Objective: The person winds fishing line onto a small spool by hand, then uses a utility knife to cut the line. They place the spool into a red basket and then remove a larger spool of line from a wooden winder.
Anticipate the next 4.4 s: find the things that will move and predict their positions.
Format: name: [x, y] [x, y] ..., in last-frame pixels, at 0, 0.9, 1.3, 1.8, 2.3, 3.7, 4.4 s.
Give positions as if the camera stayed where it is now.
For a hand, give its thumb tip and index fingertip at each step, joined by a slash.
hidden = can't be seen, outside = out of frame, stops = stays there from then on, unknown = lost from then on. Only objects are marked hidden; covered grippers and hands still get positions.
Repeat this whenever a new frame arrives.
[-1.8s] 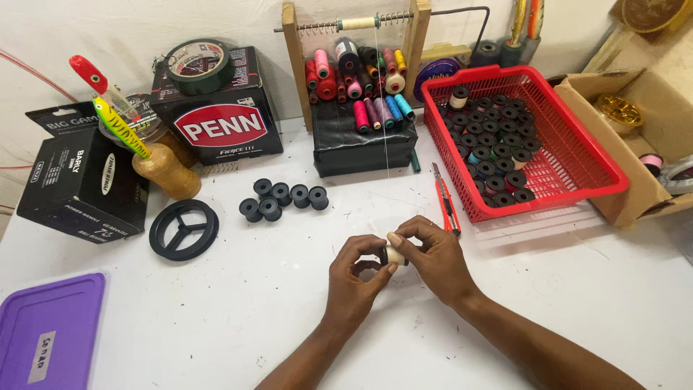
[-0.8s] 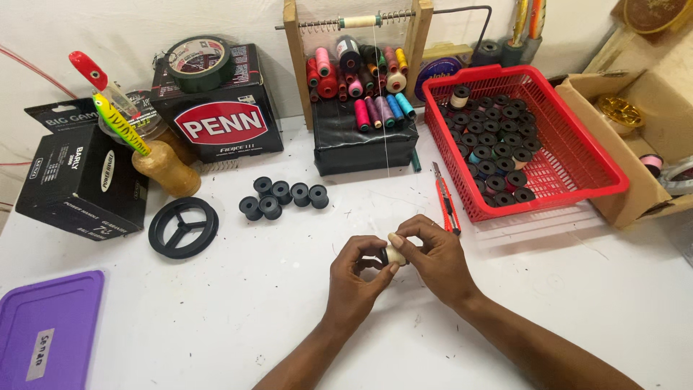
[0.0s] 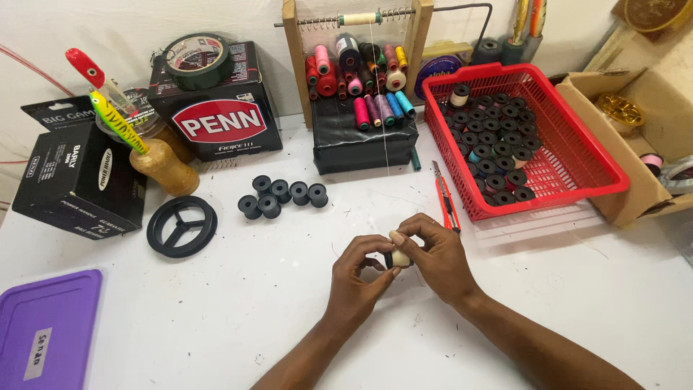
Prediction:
left hand: [399, 268]/[392, 249] [398, 268]/[389, 246] [395, 268]/[386, 246] [398, 268]/[388, 242] [403, 275]/[386, 238] [398, 265]/[376, 231] [395, 268]/[381, 238]

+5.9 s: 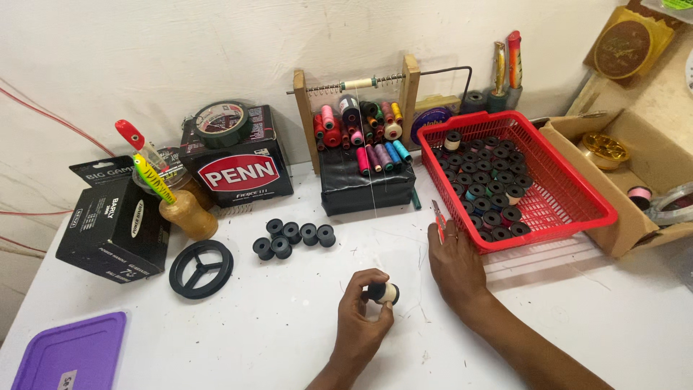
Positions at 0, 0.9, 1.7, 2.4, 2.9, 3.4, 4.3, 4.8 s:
small black spool with cream line: [383, 292] [382, 289] [376, 291] [375, 285] [376, 286] [373, 278] [378, 282] [420, 242]
red utility knife: [440, 223] [447, 275] [422, 296] [419, 295] [418, 288] [417, 283] [391, 271] [416, 285]
left hand: [386, 306]/[386, 281] [389, 297]/[380, 274] [382, 295]/[376, 274] [375, 285]/[370, 282] [377, 286]/[371, 285] [373, 284]/[366, 277] [382, 288]/[365, 275] [438, 283]/[372, 235]
right hand: [444, 240]/[438, 229] [434, 250]/[428, 249] [388, 272]/[409, 277] [389, 280]/[399, 280] [391, 268]/[404, 271] [385, 261]/[393, 266] [386, 264]/[400, 257] [410, 255]/[410, 234]

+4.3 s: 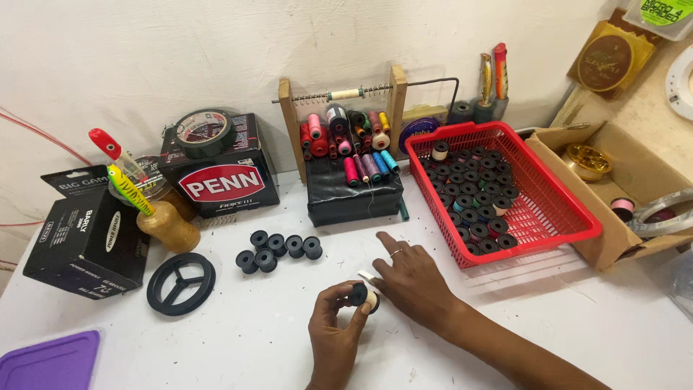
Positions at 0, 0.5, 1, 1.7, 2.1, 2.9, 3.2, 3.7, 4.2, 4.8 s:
small black spool with cream line: [365, 298] [407, 258] [469, 140] [456, 150] hidden hidden hidden hidden [454, 142] [454, 142]
red utility knife: [379, 284] [403, 298] stops
left hand: [368, 303]/[352, 290] [426, 299]/[358, 251] [367, 271]/[352, 255] [359, 268]/[360, 266] [359, 269]/[361, 265] [358, 269]/[365, 267] [361, 271]/[367, 268] [365, 275]/[371, 273] stops
right hand: [374, 278]/[387, 272] [398, 271]/[397, 249] [463, 141]/[468, 126] [455, 155]/[459, 138] [423, 135]/[424, 128] [428, 165]/[421, 157] [435, 156]/[430, 154] [417, 154]/[412, 143] [397, 159]/[394, 154] [394, 181]/[373, 144]

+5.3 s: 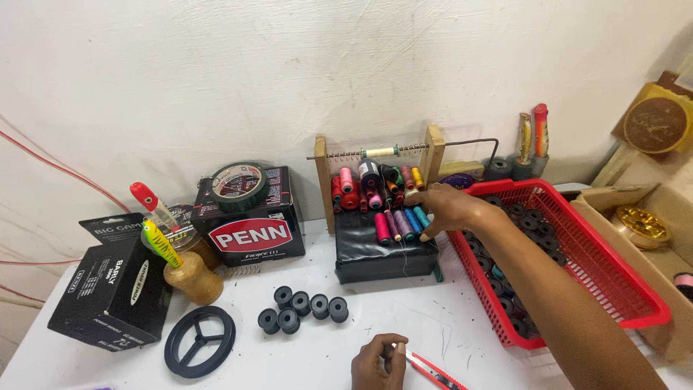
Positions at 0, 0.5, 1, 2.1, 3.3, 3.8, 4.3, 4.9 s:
blue thread spool: [422, 219] [422, 215] [388, 296] [366, 153] [362, 155] [361, 153] [364, 219] [367, 230]
left hand: [402, 344]/[405, 342] [401, 344]/[405, 341] [387, 292]/[403, 296] [373, 161]/[369, 153] [370, 161]/[366, 157] [375, 164]/[366, 155] [374, 219]/[364, 220] [360, 205]/[354, 206]
right hand: [426, 241]/[405, 202] [432, 237]/[414, 197] [401, 321]/[382, 280] [493, 133]/[482, 150] [501, 134]/[496, 145] stops

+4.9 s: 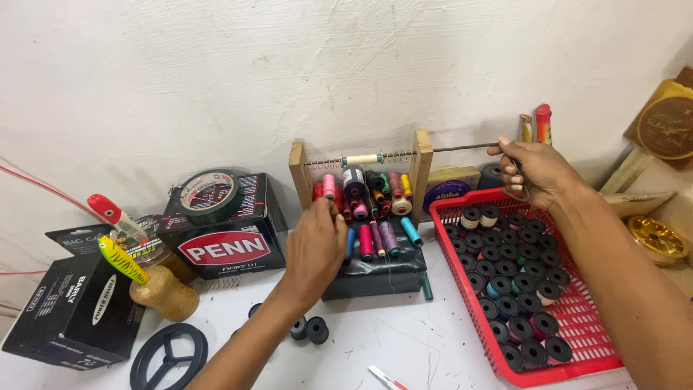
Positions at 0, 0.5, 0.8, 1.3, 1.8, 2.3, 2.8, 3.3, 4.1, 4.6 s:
left hand: [340, 217]/[335, 217] [350, 169]/[339, 156] [351, 171]/[336, 161] [349, 170]/[336, 159] [350, 172]/[337, 160] [352, 172]/[336, 161] [357, 160]/[340, 168] [356, 149]/[333, 168] [359, 165]/[339, 161] [356, 168]/[341, 158]
right hand: [498, 140]/[489, 151] [498, 132]/[495, 150] [499, 138]/[494, 154] [501, 138]/[492, 151] [503, 140]/[495, 152] [520, 148]/[505, 139] [579, 166]/[501, 128] [513, 202]/[495, 139] [502, 139]/[494, 163] [516, 142]/[510, 131]

